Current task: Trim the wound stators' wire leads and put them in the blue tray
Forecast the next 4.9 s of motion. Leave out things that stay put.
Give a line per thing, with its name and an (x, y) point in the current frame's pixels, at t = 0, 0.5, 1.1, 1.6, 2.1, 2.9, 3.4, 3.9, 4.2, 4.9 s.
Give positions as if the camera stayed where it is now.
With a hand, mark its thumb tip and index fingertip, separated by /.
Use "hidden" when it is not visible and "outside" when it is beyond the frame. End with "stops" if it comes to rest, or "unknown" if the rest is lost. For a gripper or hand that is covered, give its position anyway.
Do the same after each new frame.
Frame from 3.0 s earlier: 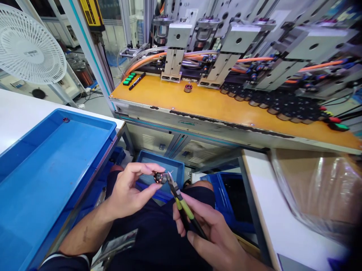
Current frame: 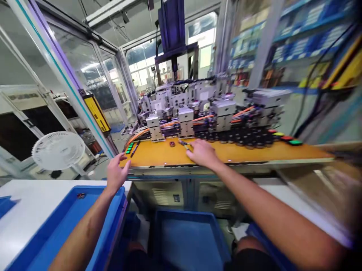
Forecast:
small wound stator: (173, 144) (171, 146) (171, 236) (177, 247) (180, 248) (185, 258) (185, 259) (189, 268) outside outside
green and black cutting pliers: (187, 146) (184, 150) (180, 155) stops
left hand: (131, 161)/(126, 154) (175, 147)/(168, 141) (174, 242)/(156, 214) (184, 259)/(166, 225) (184, 259)/(164, 223) outside/(171, 234) outside/(185, 248) outside/(188, 254) outside/(200, 270) outside/(190, 259)

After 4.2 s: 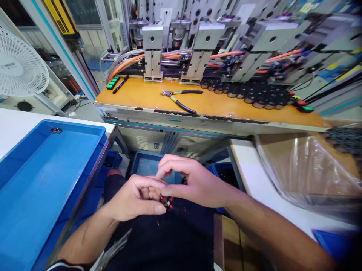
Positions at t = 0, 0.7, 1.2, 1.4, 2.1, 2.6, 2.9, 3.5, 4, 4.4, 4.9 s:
small wound stator: (167, 201) (161, 195) (159, 203) (158, 202) (155, 199) (157, 202) (158, 198) (162, 194) (158, 197) (162, 202) (162, 189)
left hand: (167, 212)/(171, 195) (161, 209)/(164, 188) (160, 225)/(163, 195) (160, 227)/(164, 192) (160, 223)/(161, 195) (154, 223)/(161, 194) (160, 219)/(164, 191) (160, 203)/(165, 189) (150, 219)/(147, 203) (151, 197)/(166, 193) (167, 206)/(161, 186)
right hand: (162, 192)/(162, 183) (166, 189)/(169, 198) (168, 196)/(174, 209) (167, 197)/(173, 209) (183, 205)/(182, 206) (173, 202)/(162, 204) (173, 197)/(165, 200) (175, 193)/(170, 198) (173, 193)/(168, 199) unknown

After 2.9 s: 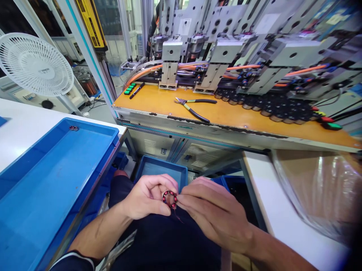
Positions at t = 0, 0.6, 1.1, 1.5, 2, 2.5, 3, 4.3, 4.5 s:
small wound stator: (170, 199) (174, 197) (171, 198) (173, 204) (174, 192) (173, 192) (172, 192) (181, 197) (179, 188)
left hand: (172, 220)/(176, 194) (171, 205)/(175, 193) (163, 218)/(160, 203) (164, 197)/(177, 197) (178, 209)/(173, 189) (176, 205)/(169, 184) (172, 204)/(168, 187) (177, 195)/(182, 201) (176, 196)/(176, 187)

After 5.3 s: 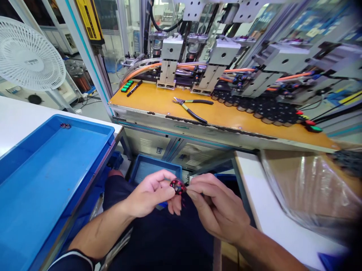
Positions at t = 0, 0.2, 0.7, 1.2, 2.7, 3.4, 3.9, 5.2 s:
small wound stator: (178, 187) (175, 182) (173, 181) (174, 184) (172, 182) (170, 186) (148, 173) (152, 168)
green and black cutting pliers: (190, 106) (190, 106) (190, 106) (190, 106) (190, 106) (190, 106) (188, 107) (175, 195)
left hand: (174, 189)/(178, 188) (175, 196)/(172, 180) (176, 195)/(172, 181) (175, 199)/(170, 184) (174, 191)/(177, 179) (169, 198)/(178, 195) (149, 182)/(154, 178) (152, 176)/(157, 170)
right hand: (192, 190)/(188, 192) (189, 186)/(187, 189) (179, 189)/(183, 198) (175, 195)/(165, 186) (195, 183)/(196, 191) (182, 174)/(187, 188) (183, 116)/(186, 110) (179, 218)/(169, 184)

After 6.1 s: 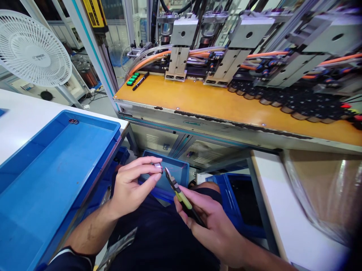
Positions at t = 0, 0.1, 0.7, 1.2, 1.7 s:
small wound stator: (158, 168) (158, 168) (162, 175) stops
green and black cutting pliers: (182, 196) (182, 195) (192, 203) (186, 202) (186, 202)
left hand: (158, 177)/(163, 171) (158, 177)/(163, 171) (158, 185)/(147, 173) stops
right hand: (180, 211)/(167, 188) (180, 210)/(168, 188) (199, 231)/(189, 193) (195, 233)/(187, 192) (188, 228)/(177, 189)

